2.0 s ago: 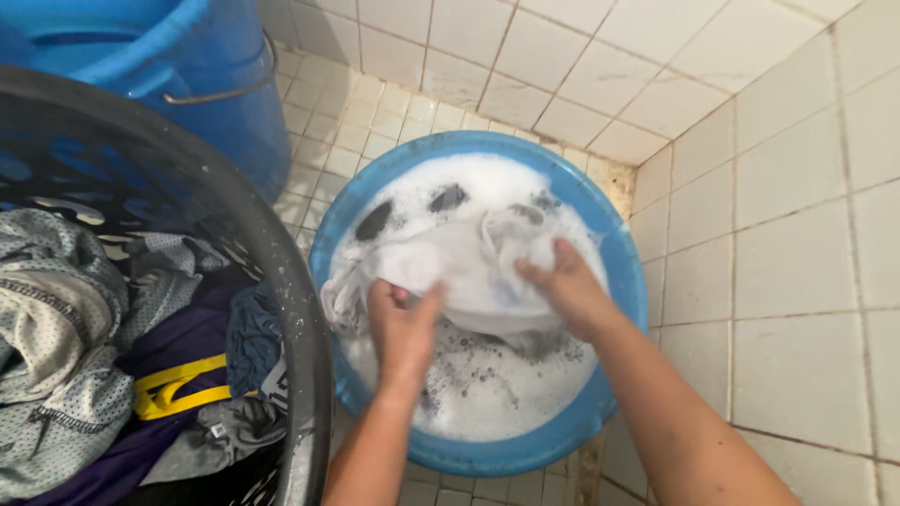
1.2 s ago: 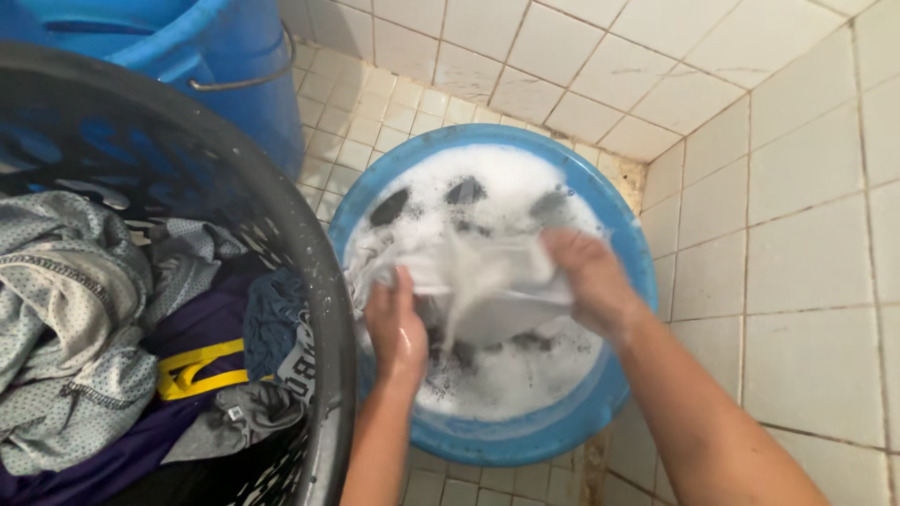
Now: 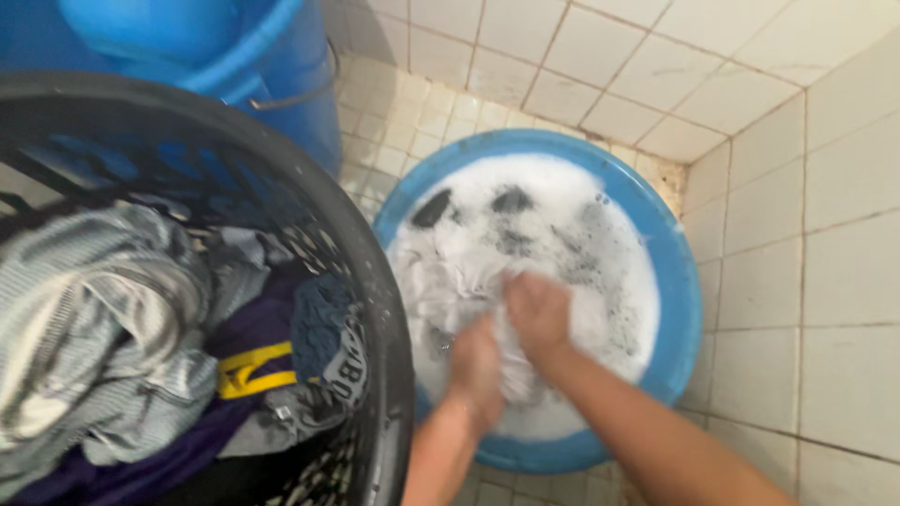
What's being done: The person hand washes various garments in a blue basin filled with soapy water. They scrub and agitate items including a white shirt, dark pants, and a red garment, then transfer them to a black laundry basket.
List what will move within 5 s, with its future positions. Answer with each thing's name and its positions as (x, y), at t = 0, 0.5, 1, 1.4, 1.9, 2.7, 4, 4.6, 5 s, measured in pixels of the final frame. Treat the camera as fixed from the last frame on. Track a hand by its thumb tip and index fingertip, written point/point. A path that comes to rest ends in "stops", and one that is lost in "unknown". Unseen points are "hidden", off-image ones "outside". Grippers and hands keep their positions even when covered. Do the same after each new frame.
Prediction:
white shirt: (471, 298) (466, 298) (482, 317) (486, 307) (450, 287) (486, 296) (438, 298) (482, 301) (482, 336)
left hand: (473, 308)/(496, 298) (462, 309)/(484, 301) (458, 294)/(468, 299) (454, 277)/(455, 264) (462, 307)/(479, 296) (461, 306)/(488, 299) (463, 298)/(480, 280) (456, 287)/(486, 299) (468, 297)/(492, 302)
right hand: (483, 305)/(486, 311) (485, 295)/(489, 307) (540, 254)/(536, 265) (535, 259)/(497, 274) (469, 306)/(478, 302) (475, 319)/(486, 325) (457, 307)/(463, 306) (463, 318)/(476, 314) (473, 298)/(488, 318)

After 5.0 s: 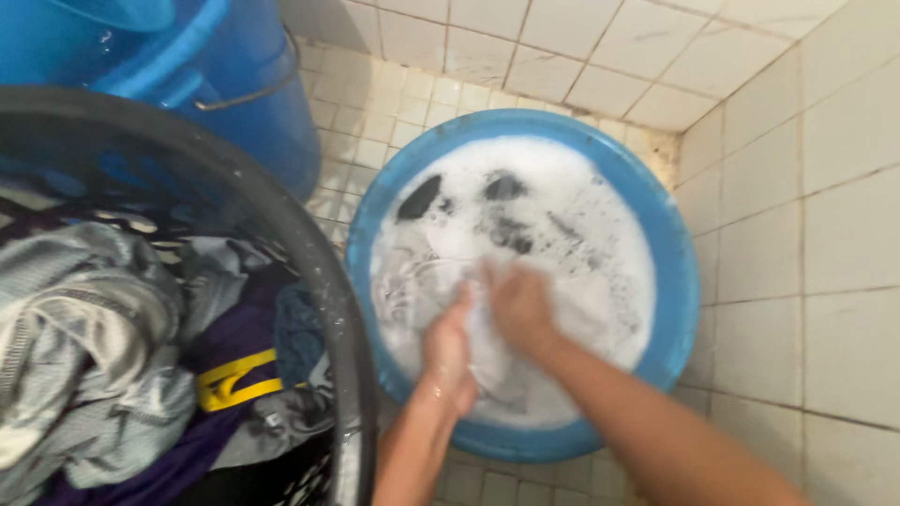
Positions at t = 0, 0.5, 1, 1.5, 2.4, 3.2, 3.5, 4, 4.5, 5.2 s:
white shirt: (478, 326) (480, 303) (470, 301) (469, 308) (464, 298) (583, 196) (563, 176) (508, 275) (517, 294) (478, 344)
left hand: (461, 287)/(488, 289) (466, 301)/(433, 289) (460, 314)/(430, 291) (459, 290)/(507, 295) (451, 345)/(447, 326) (549, 312)/(486, 223) (461, 178)/(458, 150) (436, 208)/(453, 190) (451, 300)/(458, 262) (450, 343)/(444, 329)
right hand: (467, 287)/(484, 307) (517, 279)/(524, 283) (495, 317)/(502, 327) (454, 316)/(471, 320) (465, 349)/(472, 285) (712, 135)/(666, 110) (757, 105)/(671, 77) (524, 324)/(503, 255) (577, 284)/(571, 283) (515, 319)/(522, 321)

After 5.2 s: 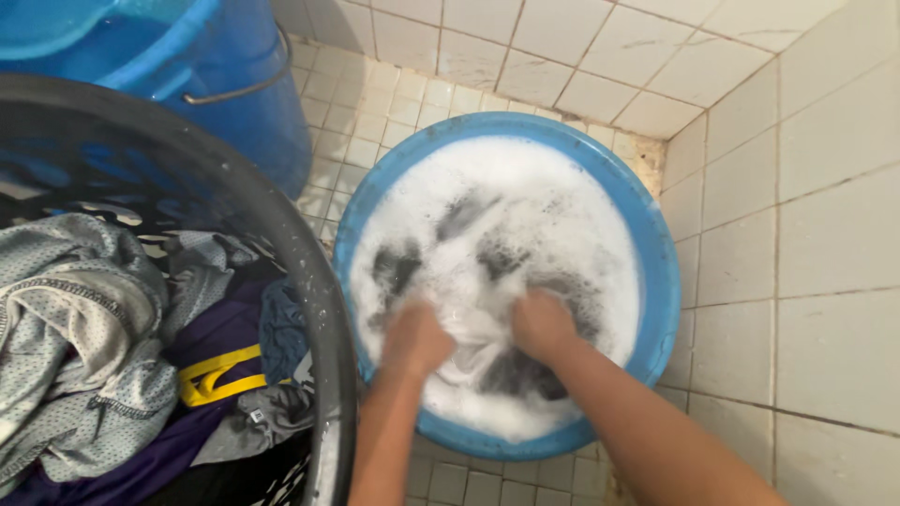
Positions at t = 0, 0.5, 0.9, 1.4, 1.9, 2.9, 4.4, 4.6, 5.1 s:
white shirt: (471, 337) (529, 234) (491, 251) (494, 291) (476, 320) (620, 188) (439, 269) (476, 308) (627, 163)
left hand: (444, 337)/(437, 324) (435, 250)/(442, 208) (503, 287)/(486, 202) (473, 299)/(443, 242) (473, 340)/(486, 282) (519, 283)/(495, 227) (481, 337)/(476, 265) (468, 323)/(458, 305) (539, 257)/(498, 194)
right hand: (508, 312)/(515, 314) (642, 144)/(571, 149) (504, 220)/(494, 206) (523, 262)/(548, 236) (491, 335)/(490, 306) outside/(744, 43) (515, 305)/(521, 283) (527, 321)/(523, 298) outside

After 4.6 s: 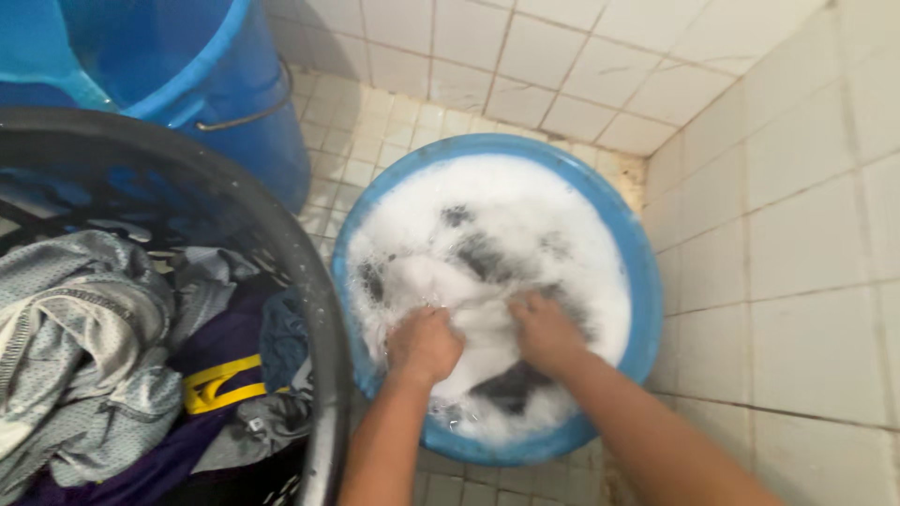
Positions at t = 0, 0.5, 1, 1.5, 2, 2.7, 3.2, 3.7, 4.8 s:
white shirt: (471, 320) (577, 175) (500, 236) (536, 192) (553, 168) (555, 149) (342, 76) (204, 298) (204, 298)
black and gray shorts: (509, 387) (509, 387) (509, 387) (509, 387) (509, 387) (509, 387) (509, 387) (485, 319) (516, 241)
left hand: (462, 333)/(453, 317) (520, 266)/(483, 210) (483, 202)/(454, 161) (502, 154)/(509, 140) (583, 97)/(581, 109) (578, 102)/(514, 96) outside (402, 237)/(426, 179) (528, 328)/(469, 282)
right hand: (519, 331)/(515, 310) (814, 21)/(737, 56) (576, 267)/(516, 259) (518, 282)/(523, 213) (575, 259)/(530, 210) (500, 234)/(542, 159) (457, 224)/(415, 99) (459, 351)/(479, 291) (546, 172)/(528, 172)

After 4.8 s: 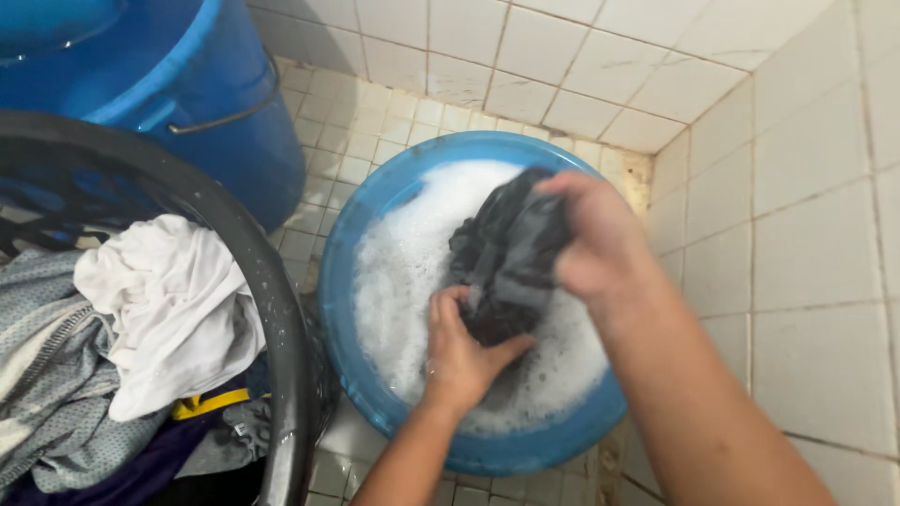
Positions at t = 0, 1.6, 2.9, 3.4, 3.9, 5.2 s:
black and gray shorts: (509, 256) hidden (564, 219) hidden (481, 291) outside
left hand: (525, 341)/(465, 292) outside (531, 184)/(544, 151) outside (501, 339)/(465, 293) outside
right hand: (542, 184)/(523, 183) (802, 104)/outside (556, 320)/(551, 110) (770, 49)/outside (484, 328)/(483, 286) outside

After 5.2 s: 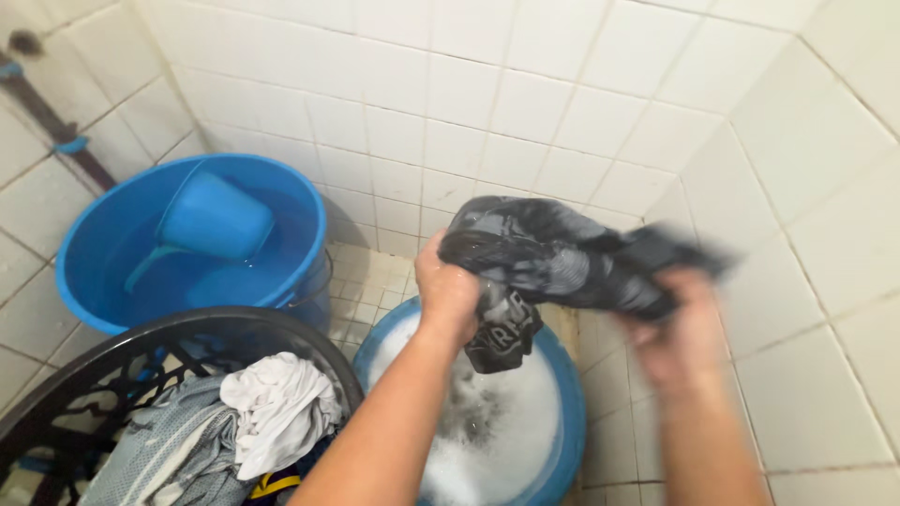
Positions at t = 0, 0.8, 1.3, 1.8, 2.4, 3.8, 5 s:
black and gray shorts: (541, 267) (507, 372) (505, 365) (469, 356) (32, 466) outside outside
bundle of dark gray and patterned clothes: hidden hidden hidden outside outside outside (275, 434)
left hand: (475, 247)/(477, 228) (500, 329)/(499, 306) (502, 338)/(501, 291) (470, 339)/(465, 306) (99, 460)/(66, 381) outside outside
right hand: (670, 277)/(658, 258) (495, 414)/(483, 372) (494, 398)/(509, 350) (483, 383)/(487, 356) (194, 459)/(193, 384) outside (60, 432)/(46, 412)

